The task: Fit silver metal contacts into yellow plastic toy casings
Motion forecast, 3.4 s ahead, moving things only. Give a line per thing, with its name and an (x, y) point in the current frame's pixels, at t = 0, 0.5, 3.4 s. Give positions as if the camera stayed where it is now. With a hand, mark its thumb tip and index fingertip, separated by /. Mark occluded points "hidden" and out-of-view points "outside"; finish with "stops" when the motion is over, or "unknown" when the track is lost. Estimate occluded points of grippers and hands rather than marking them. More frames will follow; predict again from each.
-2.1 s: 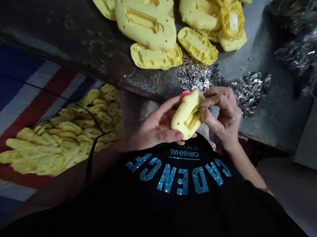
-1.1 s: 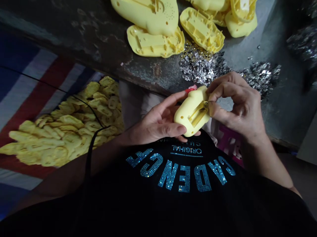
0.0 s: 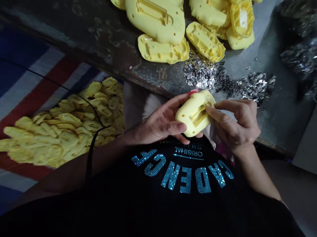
left hand: (189, 131)/(199, 93) (198, 144)/(202, 94) unknown
right hand: (211, 118)/(205, 110) (210, 112)/(211, 90) (206, 124)/(205, 106)

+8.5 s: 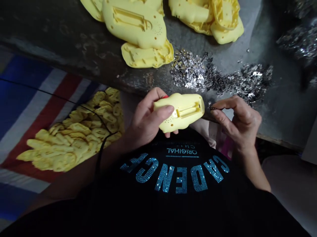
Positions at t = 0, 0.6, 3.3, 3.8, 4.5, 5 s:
yellow plastic toy casing: (179, 112) (181, 116) (211, 116) (175, 115) (168, 124) (164, 120)
left hand: (175, 108)/(165, 102) (177, 115)/(168, 111) (193, 142)/(199, 121) (181, 94)/(177, 83) (165, 119)/(165, 99) (162, 109)/(164, 100)
right hand: (211, 111)/(212, 110) (208, 114)/(205, 113) (202, 104)/(216, 89) (189, 119)/(188, 96) (189, 124)/(189, 114) (220, 99)/(220, 97)

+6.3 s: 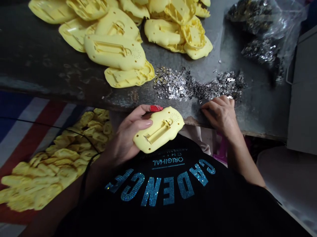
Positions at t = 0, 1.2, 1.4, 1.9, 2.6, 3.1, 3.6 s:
yellow plastic toy casing: (158, 130) (165, 122) (165, 125) (165, 126) (169, 129) (170, 127) (179, 125)
small silver metal contact: hidden (197, 111) (192, 117) (183, 125) (182, 124) (180, 123) hidden
left hand: (154, 121)/(158, 111) (161, 115)/(162, 105) (164, 117)/(164, 105) (163, 117)/(165, 106) (172, 120)/(169, 110) (169, 117)/(167, 109) (182, 126)/(176, 112)
right hand: (203, 107)/(202, 109) (198, 112)/(197, 112) (193, 119)/(194, 119) (186, 127)/(186, 129) (186, 127)/(184, 128) (189, 128)/(177, 127) (182, 126)/(181, 100)

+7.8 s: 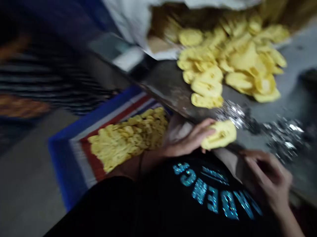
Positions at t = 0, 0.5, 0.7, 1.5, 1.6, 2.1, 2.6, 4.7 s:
yellow plastic toy casing: (219, 135) (225, 143) (227, 144) (232, 147) (231, 147) (231, 145) (236, 142) hidden
yellow plastic toy casing: (265, 84) (265, 84) (265, 84) (265, 84) (265, 84) (265, 84) (265, 84) (305, 72)
left hand: (220, 129)/(220, 127) (229, 138)/(230, 134) (231, 139)/(233, 135) (235, 142)/(236, 141) (235, 141)/(237, 140) (235, 140)/(235, 137) unknown
right hand: (246, 159)/(246, 158) (240, 149)/(242, 142) (239, 148)/(245, 143) (240, 145)/(246, 143) (238, 146)/(247, 142) (246, 144)/(252, 140) (235, 146)/(243, 131) (314, 81)/(314, 84)

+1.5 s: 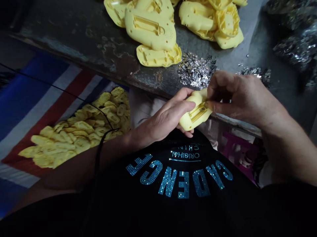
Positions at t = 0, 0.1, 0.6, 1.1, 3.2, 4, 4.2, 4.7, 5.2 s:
yellow plastic toy casing: (196, 111) (195, 111) (195, 109) (201, 104) hidden hidden hidden hidden hidden
yellow plastic toy casing: (228, 21) (228, 21) (228, 21) (228, 21) outside (212, 91) (209, 93) (199, 109) (186, 102)
right hand: (204, 106)/(209, 101) (202, 107)/(209, 100) (209, 102)/(214, 96) (200, 109)/(206, 89) (274, 6)/(274, 12) (233, 90)/(227, 90) (230, 90)/(223, 91) (213, 95)/(207, 97) (214, 114)/(213, 107)

